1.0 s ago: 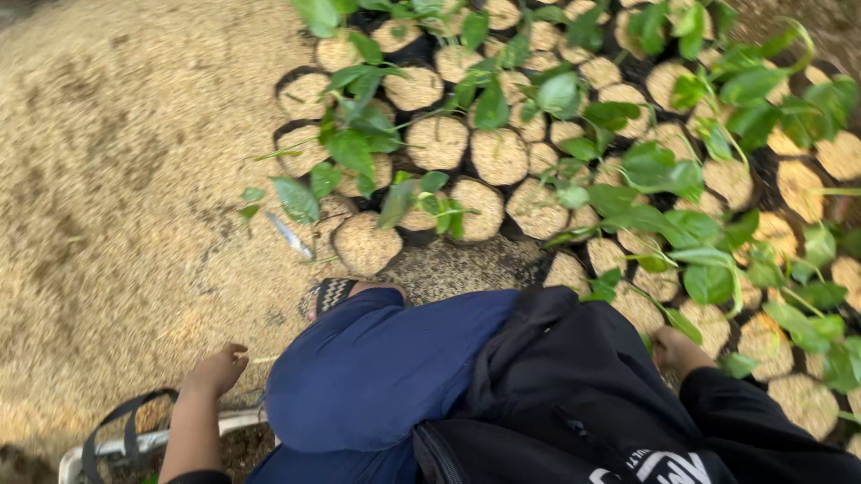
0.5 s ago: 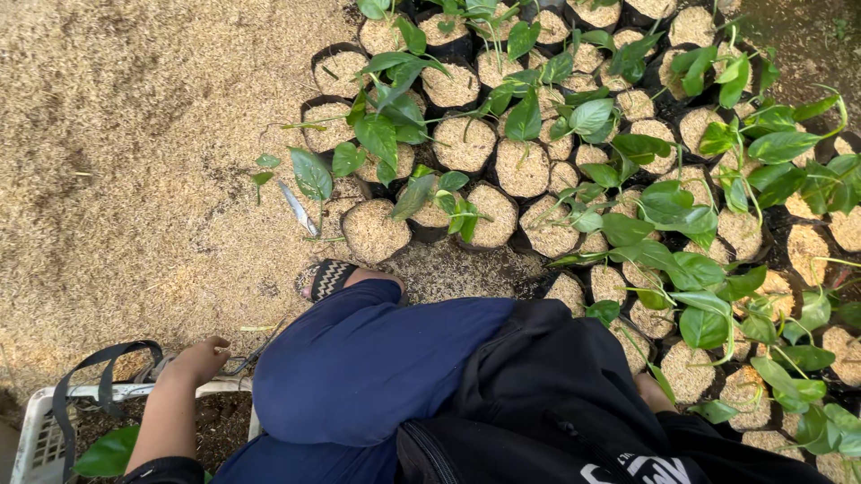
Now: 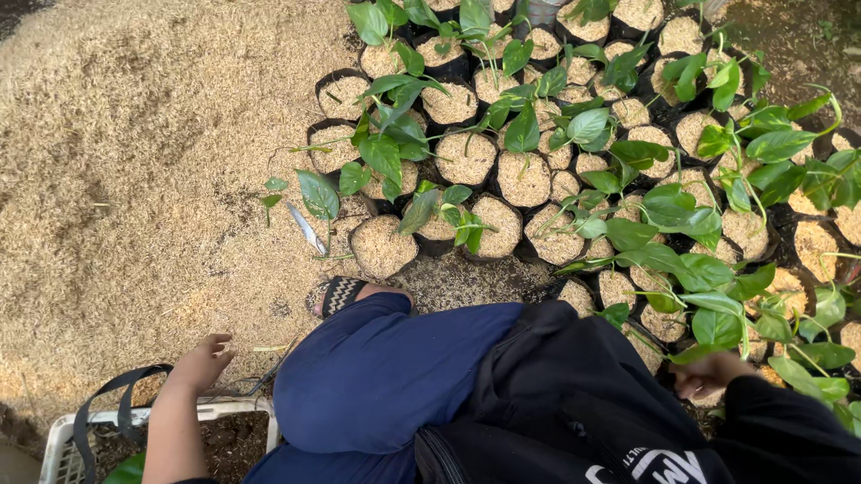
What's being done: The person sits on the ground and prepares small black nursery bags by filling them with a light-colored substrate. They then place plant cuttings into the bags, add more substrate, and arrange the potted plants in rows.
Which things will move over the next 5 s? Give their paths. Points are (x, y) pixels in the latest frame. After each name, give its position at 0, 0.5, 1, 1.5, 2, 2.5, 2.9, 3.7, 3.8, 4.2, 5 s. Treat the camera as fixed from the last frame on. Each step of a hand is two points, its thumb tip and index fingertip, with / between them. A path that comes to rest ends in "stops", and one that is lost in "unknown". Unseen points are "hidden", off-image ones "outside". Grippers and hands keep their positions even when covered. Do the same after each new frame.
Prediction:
small silver knife: (307, 229) (307, 229) (307, 229) (307, 229) (300, 205) (292, 223) (291, 227) (288, 226) (288, 226) (288, 226) (320, 258)
bunch of leafy pothos vines: (128, 471) (128, 471) (128, 471) (128, 471) (128, 471) (128, 471) outside outside outside outside outside
left hand: (239, 350)/(232, 333) (201, 348)/(202, 349) outside (253, 445)/(231, 444) (281, 416)/(264, 413) outside (212, 444)/outside outside outside outside outside
right hand: (666, 370)/(678, 387) (545, 216)/(541, 200) (405, 194)/(403, 187) (327, 227)/(322, 229) (319, 225)/(317, 198) (308, 230)/(300, 201) (313, 233)/(300, 208) (310, 234)/(293, 209) (309, 233)/(293, 209) (309, 233)/(291, 209) (352, 267)/(338, 247)

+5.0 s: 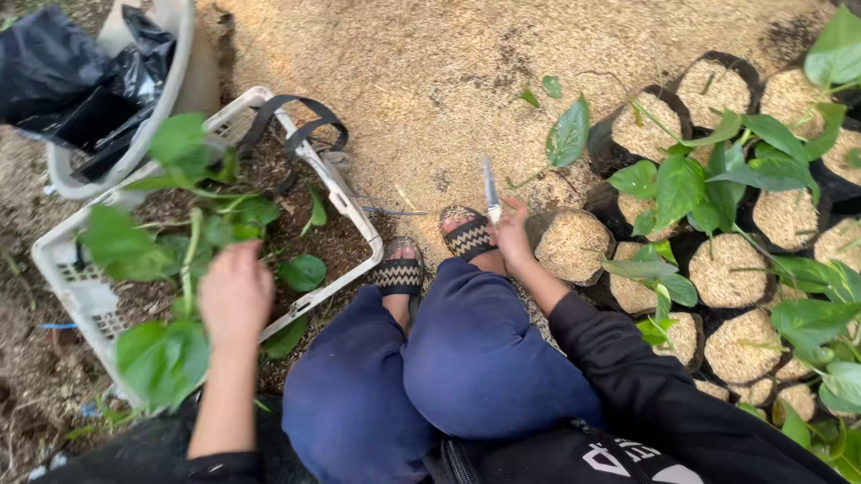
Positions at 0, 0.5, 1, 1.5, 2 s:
small silver knife: (490, 190) (499, 196) (480, 187) (457, 140) (457, 129)
bunch of leafy pothos vines: (188, 249) (160, 253) (111, 287) (111, 270) (175, 274)
left hand: (256, 270)/(253, 250) (239, 288)/(211, 240) (122, 322)/(134, 298) (180, 318)/(153, 286) (223, 100)/(173, 88)
right hand: (496, 217)/(506, 189) (511, 227)/(520, 201) (495, 216)/(502, 191) (472, 160)/(479, 129) (470, 148)/(473, 116)

